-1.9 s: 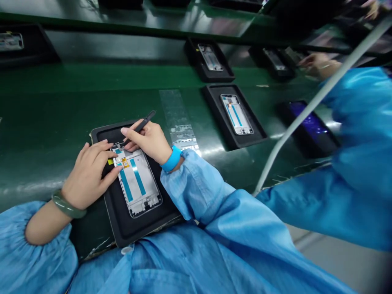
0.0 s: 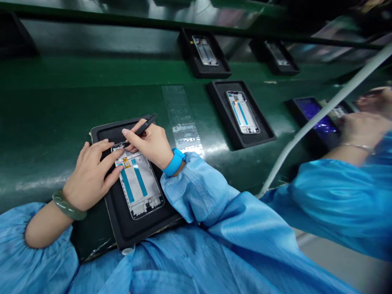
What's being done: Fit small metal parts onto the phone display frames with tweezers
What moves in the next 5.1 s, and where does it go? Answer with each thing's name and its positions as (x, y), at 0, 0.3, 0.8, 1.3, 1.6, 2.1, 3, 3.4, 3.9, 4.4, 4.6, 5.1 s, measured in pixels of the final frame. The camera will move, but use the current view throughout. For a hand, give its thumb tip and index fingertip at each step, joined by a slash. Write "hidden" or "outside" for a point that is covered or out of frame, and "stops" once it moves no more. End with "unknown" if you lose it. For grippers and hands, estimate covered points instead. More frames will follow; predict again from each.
black tweezers: (140, 130) (140, 130) (142, 120) (141, 121) (139, 123) (132, 126) (129, 129) (124, 133) (135, 130) (132, 132) (126, 135) (127, 132)
right hand: (122, 129)/(130, 136) (121, 130)/(129, 137) (122, 121)/(128, 122) (121, 122)/(127, 123) (121, 127)/(124, 125) (116, 133)/(118, 130) (116, 135)/(114, 131) (113, 139)/(110, 135) (119, 135)/(121, 134) (115, 139)/(117, 135) (112, 141)/(113, 137) (113, 137)/(115, 134)

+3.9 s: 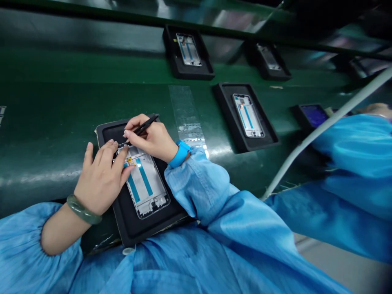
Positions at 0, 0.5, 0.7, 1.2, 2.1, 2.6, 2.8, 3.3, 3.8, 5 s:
black tweezers: (142, 127) (139, 129) (133, 132) (134, 129) (138, 126) (137, 127) (132, 132) (298, 133) (262, 150) (234, 150)
black tray with phone display frame: (141, 180) (141, 180) (141, 180) (141, 180) (141, 180) (141, 180) (141, 180) (147, 184) hidden (64, 34)
black tray with phone display frame: (189, 52) (189, 52) (189, 52) (189, 52) (189, 52) (189, 52) (189, 52) (189, 52) (189, 52) (161, 55)
left hand: (130, 166)/(128, 148) (130, 166)/(127, 147) (129, 166)/(126, 147) (130, 166)/(126, 147) (132, 167)/(127, 147) (134, 168)/(127, 147) (132, 168)/(127, 148) (169, 160)/(153, 150) unknown
right hand: (126, 132)/(128, 130) (122, 135)/(124, 131) (119, 137)/(120, 133) (120, 133)/(121, 130) (123, 131)/(124, 130) (123, 132)/(123, 131) (122, 134)/(121, 134) (235, 118)/(230, 121) (230, 140)/(234, 139) (222, 145)/(219, 147)

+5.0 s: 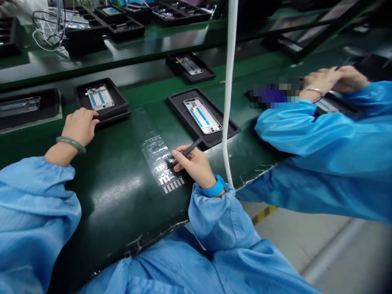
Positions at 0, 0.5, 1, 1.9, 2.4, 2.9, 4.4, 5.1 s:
black tweezers: (186, 153) (183, 160) (182, 162) (134, 145) (102, 147) (105, 152) (106, 145) (102, 158)
black tray with phone display frame: (101, 100) (101, 176) (101, 191) (111, 195) (110, 197) stops
small metal part: hidden hidden (166, 184) (108, 161) (83, 163) (88, 167) (92, 167) hidden
left hand: (98, 119)/(96, 115) (107, 230)/(109, 224) (162, 205)/(165, 187) (97, 177)/(95, 161) (89, 187)/(88, 175) (92, 184)/(90, 175) (93, 186)/(96, 173) (93, 200)/(96, 183)
right hand: (173, 152)/(176, 152) (169, 160)/(173, 160) (168, 162)/(172, 163) (119, 142)/(125, 145) (84, 150)/(95, 151) (87, 154)/(97, 157) (87, 147)/(98, 149) (88, 165)/(90, 162)

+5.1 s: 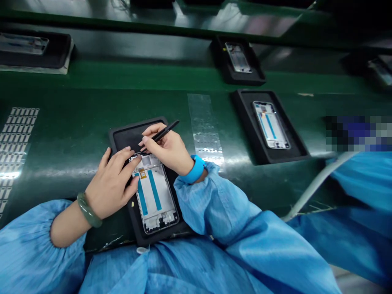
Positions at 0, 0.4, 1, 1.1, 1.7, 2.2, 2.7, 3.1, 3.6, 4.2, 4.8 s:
black tweezers: (160, 136) (156, 138) (157, 140) (156, 141) (153, 144) (153, 144) (154, 142) (153, 141) (152, 143) (154, 136) (153, 141)
right hand: (143, 139)/(144, 136) (140, 142)/(140, 137) (142, 143)/(140, 139) (141, 143)/(140, 139) (138, 148)/(134, 144) (139, 147)/(137, 144) (139, 146)/(139, 142) (138, 146)/(137, 142) (136, 148)/(136, 144) (139, 141)/(138, 134) (141, 143)/(136, 138)

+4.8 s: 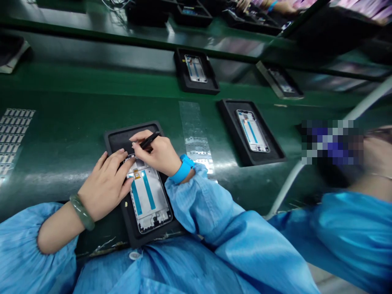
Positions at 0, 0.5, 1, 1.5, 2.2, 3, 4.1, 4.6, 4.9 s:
black tweezers: (146, 142) (142, 149) (150, 123) (143, 77) (167, 105) (229, 182) (228, 184) (232, 182) (228, 180)
black tray with phone display frame: (146, 183) (146, 183) (150, 184) (101, 79) (50, 66) stops
black tray with phone display frame: (197, 71) (197, 71) (197, 71) (197, 71) (179, 60) (143, 190) (140, 179) stops
left hand: (132, 177)/(135, 159) (131, 175)/(134, 163) (129, 172)/(128, 162) (97, 150)/(96, 133) (118, 168)/(120, 152) (115, 166)/(115, 139) (195, 204)/(198, 192) stops
right hand: (135, 144)/(131, 140) (133, 147)/(129, 145) (148, 128)/(145, 120) (145, 83)/(148, 89) (189, 84)/(185, 83) (211, 187)/(193, 188) (213, 179)/(214, 180) (219, 176)/(218, 178) (212, 175)/(211, 174)

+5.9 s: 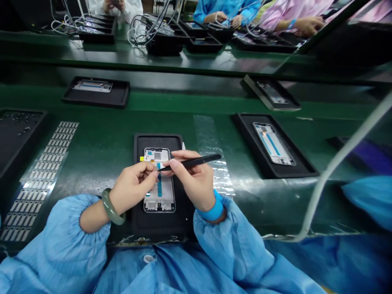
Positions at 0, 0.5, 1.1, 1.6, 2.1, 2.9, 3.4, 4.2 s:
black tweezers: (190, 163) (191, 169) (189, 168) (190, 176) (193, 172) (200, 156) (175, 156) (163, 153)
small metal part: (156, 169) (157, 173) (158, 172) (157, 174) (160, 179) (169, 150) (147, 166) (143, 166)
left hand: (160, 174)/(157, 178) (158, 178)/(157, 180) (157, 176)/(157, 181) (158, 177)/(157, 182) (157, 182)/(156, 187) (148, 156)/(139, 135) (141, 176)/(134, 158) (139, 181)/(140, 172)
right hand: (170, 162)/(171, 155) (170, 167)/(170, 160) (169, 167)/(169, 160) (169, 172)/(165, 168) (170, 172)/(170, 164) (187, 150)/(183, 146) (157, 160)/(157, 155) (149, 154)/(154, 153)

